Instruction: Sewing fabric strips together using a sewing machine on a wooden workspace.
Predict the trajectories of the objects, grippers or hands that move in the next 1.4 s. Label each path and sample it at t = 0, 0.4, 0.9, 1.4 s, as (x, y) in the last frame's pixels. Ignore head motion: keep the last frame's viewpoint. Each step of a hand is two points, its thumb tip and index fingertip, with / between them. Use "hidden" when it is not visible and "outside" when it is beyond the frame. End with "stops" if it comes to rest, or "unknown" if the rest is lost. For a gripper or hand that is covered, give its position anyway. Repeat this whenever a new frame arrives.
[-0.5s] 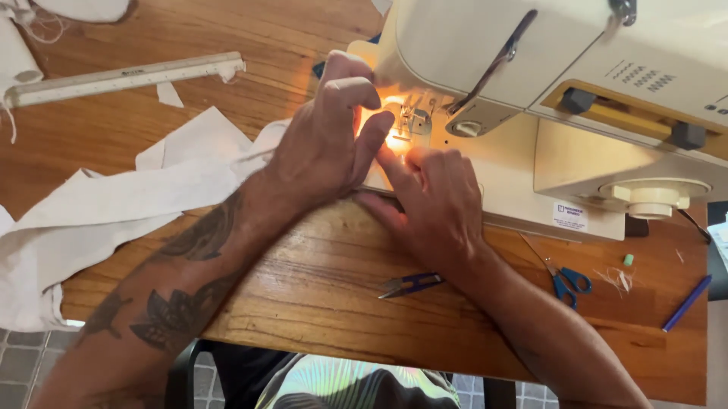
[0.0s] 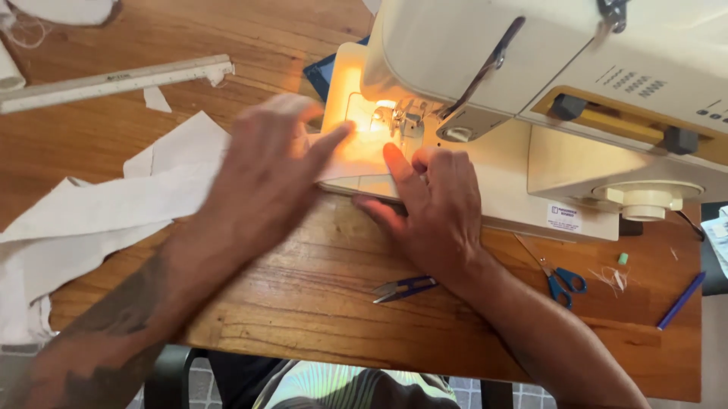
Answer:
long white fabric strip: (165, 193) (276, 135) (207, 176) (198, 172)
left hand: (314, 178)/(346, 125) (283, 167)/(278, 76) (372, 172)/(381, 133) (389, 204)/(388, 136)
right hand: (355, 198)/(392, 150) (363, 201)/(387, 137) (372, 208)/(399, 150) unknown

